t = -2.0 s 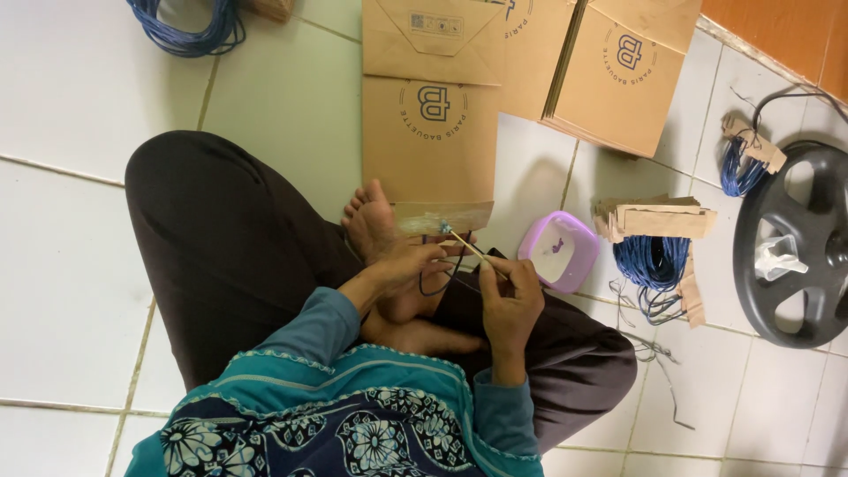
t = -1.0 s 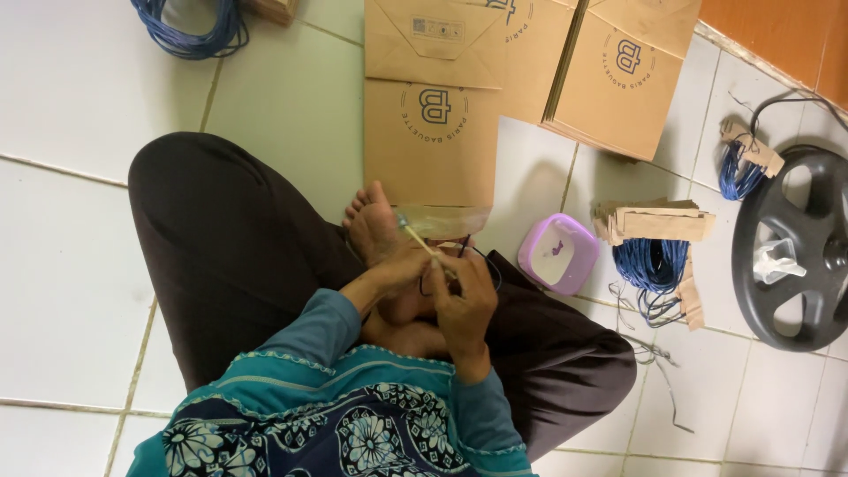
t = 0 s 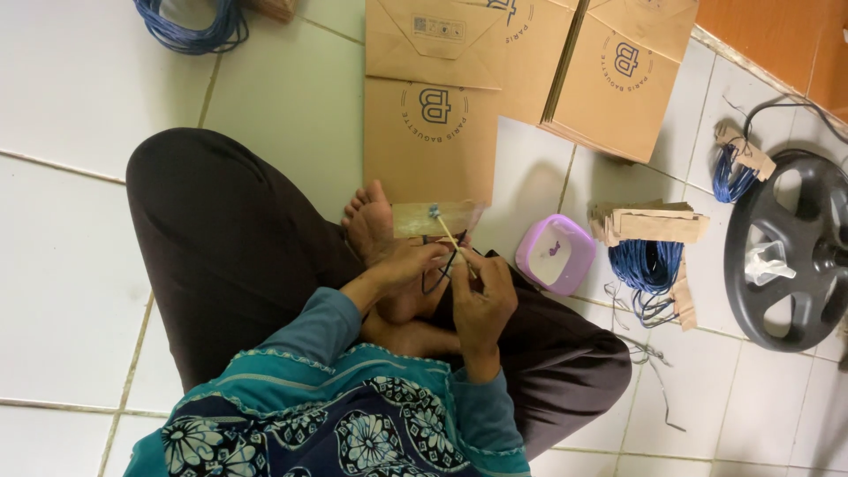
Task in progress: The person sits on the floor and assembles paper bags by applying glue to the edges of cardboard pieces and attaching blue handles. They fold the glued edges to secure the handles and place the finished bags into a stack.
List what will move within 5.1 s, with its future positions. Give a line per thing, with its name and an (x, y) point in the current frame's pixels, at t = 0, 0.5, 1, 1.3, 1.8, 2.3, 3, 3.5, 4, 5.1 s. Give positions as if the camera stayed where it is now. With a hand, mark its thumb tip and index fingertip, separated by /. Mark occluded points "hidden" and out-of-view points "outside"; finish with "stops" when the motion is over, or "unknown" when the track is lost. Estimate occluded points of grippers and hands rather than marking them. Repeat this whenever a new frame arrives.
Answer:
wooden glue stick with blue tip: (448, 233) (450, 227) (539, 253) (549, 271) hidden hidden (555, 277) stops
blue cord handle with cardboard strip: (439, 223) (440, 222) (440, 220) (445, 222) (536, 211) (532, 211) (452, 237) (564, 224) (448, 214) (440, 203)
blue cord handle with cardboard strip: hidden hidden (475, 277) (483, 284) (472, 245) (485, 242) (449, 276) (470, 232) stops
left hand: (455, 248)/(451, 241) (456, 238)/(457, 236) (459, 246)/(466, 234) (458, 247)/(475, 237) (406, 320)/(414, 288) (391, 307)/(415, 285) (393, 303)/(408, 283) (416, 212)/(437, 179) (422, 151)/(423, 151) (433, 181)/(431, 177)
right hand: (460, 257)/(461, 252) (469, 248)/(469, 245) (546, 267)/(549, 264) (548, 274)/(555, 265) (544, 253)/(545, 255) (541, 251)/(540, 251) (486, 256)/(479, 255) (555, 266)/(556, 260) (458, 259)/(463, 252) (463, 215)/(470, 208)

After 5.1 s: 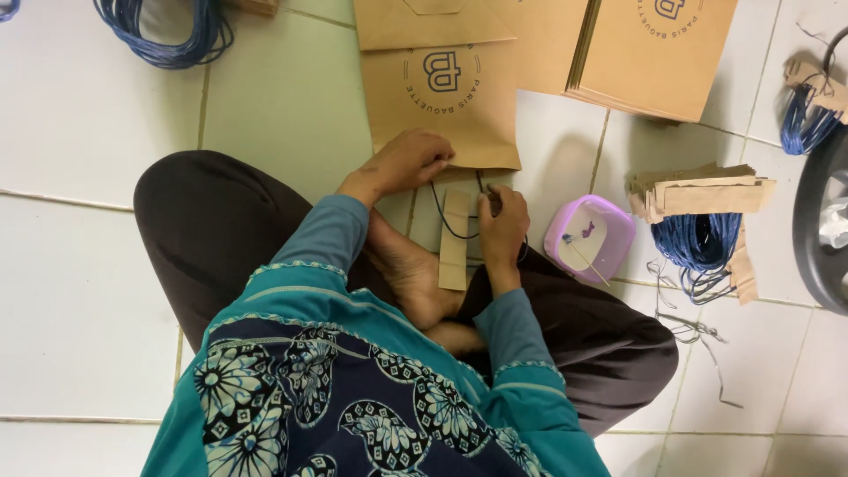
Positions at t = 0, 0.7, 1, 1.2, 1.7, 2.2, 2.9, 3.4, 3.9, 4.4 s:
right hand: (483, 196)/(491, 188) (478, 200)/(479, 191) (428, 211)/(430, 195) (427, 212)/(426, 197) (428, 209)/(426, 196) (475, 193)/(476, 182) (429, 209)/(429, 194) (431, 212)/(428, 200) (429, 211)/(427, 199) (477, 198)/(478, 186)

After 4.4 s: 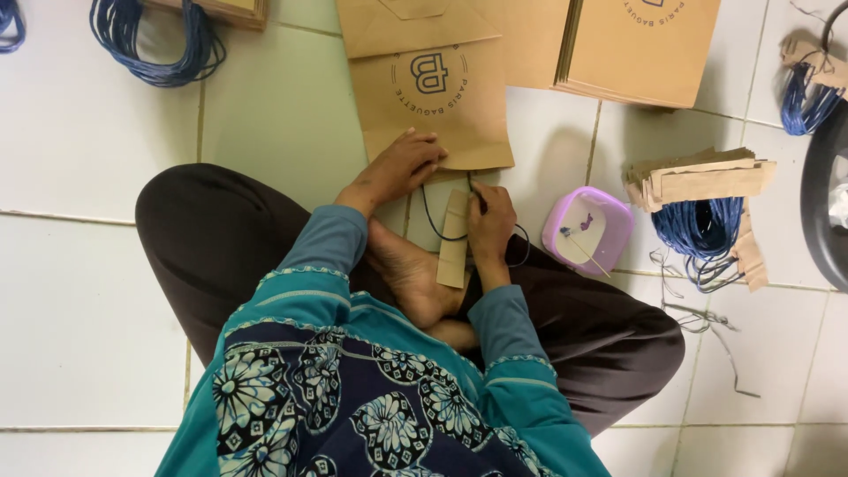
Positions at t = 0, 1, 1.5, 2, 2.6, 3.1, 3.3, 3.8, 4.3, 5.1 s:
blue cord handle with cardboard strip: (445, 183) (446, 184) (447, 185) (447, 185) (448, 182) (448, 184) (448, 185) (447, 185) (448, 201) (455, 200)
brown paper bag with logo: (428, 69) (431, 67) (431, 67) (429, 67) (427, 67) (430, 67) (429, 68) (427, 68) (432, 63) (436, 34)
left hand: (440, 166)/(434, 165) (439, 170)/(442, 162) (428, 184)/(446, 173) (433, 191)/(449, 170) (433, 194)/(450, 171) (433, 197)/(448, 172) (433, 197)/(448, 173) (433, 198)/(448, 174) (474, 181)/(496, 163) (468, 164)/(489, 144)
right hand: (474, 195)/(473, 183) (467, 197)/(469, 180) (483, 200)/(474, 186) (484, 199)/(474, 184) (426, 223)/(427, 206) (445, 208)/(445, 197) (476, 196)/(476, 183) (477, 198)/(471, 186) (472, 197)/(473, 185) (451, 146)/(454, 115)

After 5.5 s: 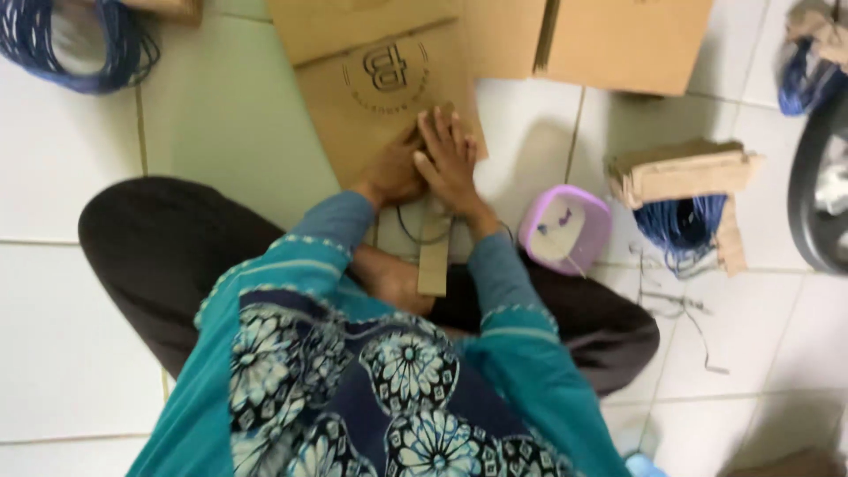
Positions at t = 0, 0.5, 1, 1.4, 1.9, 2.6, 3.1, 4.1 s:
wooden glue stick with blue tip: (563, 252) (563, 252) (563, 252) (563, 252) (563, 252) (569, 242) (466, 253) (461, 267)
blue cord handle with cardboard strip: (433, 252) (452, 288) (456, 294) (463, 245) (429, 252) (424, 248) (431, 254) (435, 253)
left hand: (442, 169)/(454, 146) (452, 165)/(464, 136) (481, 325)/(495, 280) (438, 245)/(448, 227) (442, 253)/(479, 241) (445, 251)/(460, 235) (459, 255)/(466, 237) (454, 248)/(471, 239)
right hand: (415, 154)/(419, 115) (474, 295)/(472, 293) (499, 270)/(492, 268) (487, 257)/(492, 254) (468, 258)/(473, 248) (570, 240)/(576, 238) (487, 269)/(489, 265) (479, 282)/(480, 281)

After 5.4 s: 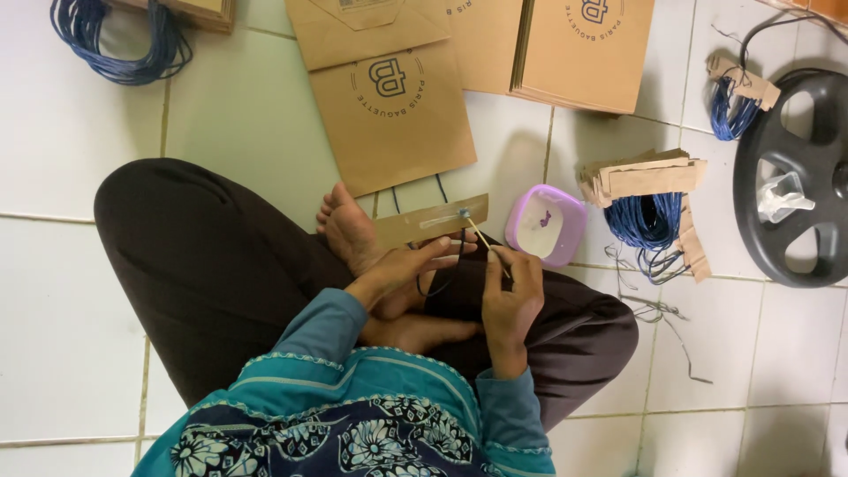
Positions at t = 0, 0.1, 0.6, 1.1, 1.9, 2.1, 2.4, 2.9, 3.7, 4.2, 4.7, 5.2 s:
wooden glue stick with blue tip: (478, 235) (467, 234) (450, 235) (414, 241) (425, 240) (409, 248) (456, 240) (386, 241) (455, 243) (474, 242) (466, 243) (485, 253)
left hand: (455, 232)/(468, 231) (466, 221)/(464, 233) (467, 222)/(465, 233) (468, 212)/(465, 238) (479, 217)/(475, 250) (484, 221)/(473, 240) (459, 230)/(468, 232) (441, 257)/(443, 253) (457, 232)/(468, 228) (466, 236)/(474, 243) (450, 241)/(460, 246) (446, 235)/(466, 239)
right hand: (494, 250)/(494, 247) (479, 255)/(479, 251) (469, 256)/(467, 251) (435, 261)/(432, 255) (444, 256)/(441, 253) (427, 264)/(425, 258) (473, 258)/(471, 255) (404, 252)/(404, 246) (473, 261)/(472, 256) (489, 260)/(488, 256) (480, 264)/(481, 257) (498, 271)/(497, 264)

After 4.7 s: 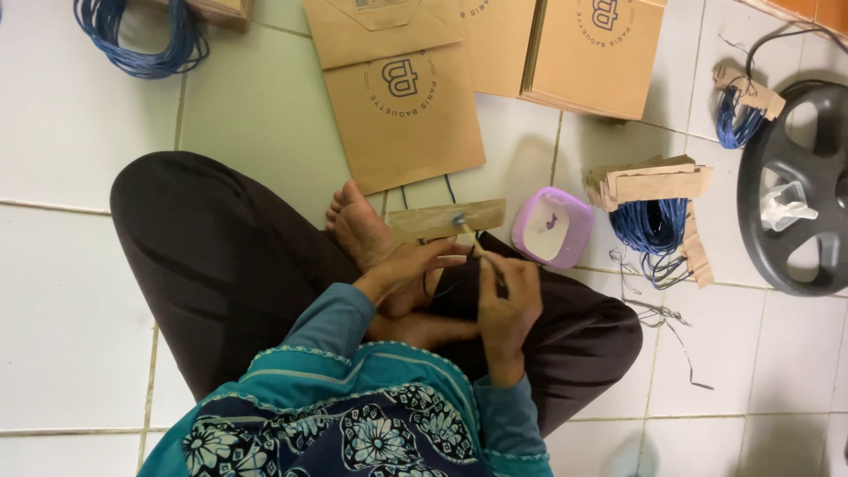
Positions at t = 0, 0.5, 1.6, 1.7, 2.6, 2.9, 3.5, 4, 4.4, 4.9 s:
wooden glue stick with blue tip: (473, 238) (491, 249) (581, 250) (573, 246) (522, 247) (471, 251) (445, 256) (449, 260) (480, 253) (485, 251)
left hand: (456, 237)/(466, 243) (452, 231)/(471, 236) (454, 248)/(473, 231) (454, 249)/(475, 230) (449, 259)/(476, 240) (452, 259)/(468, 251) (464, 257)/(471, 253) (472, 256)/(467, 263) (459, 259)/(475, 242) (464, 259)/(480, 247)
right hand: (486, 260)/(487, 253) (503, 267)/(503, 260) (586, 258)/(589, 254) (580, 261)/(586, 259) (536, 263)/(536, 258) (487, 266)/(486, 262) (461, 271)/(458, 265) (470, 269)/(467, 269) (498, 265)/(496, 262) (506, 267)/(504, 262)

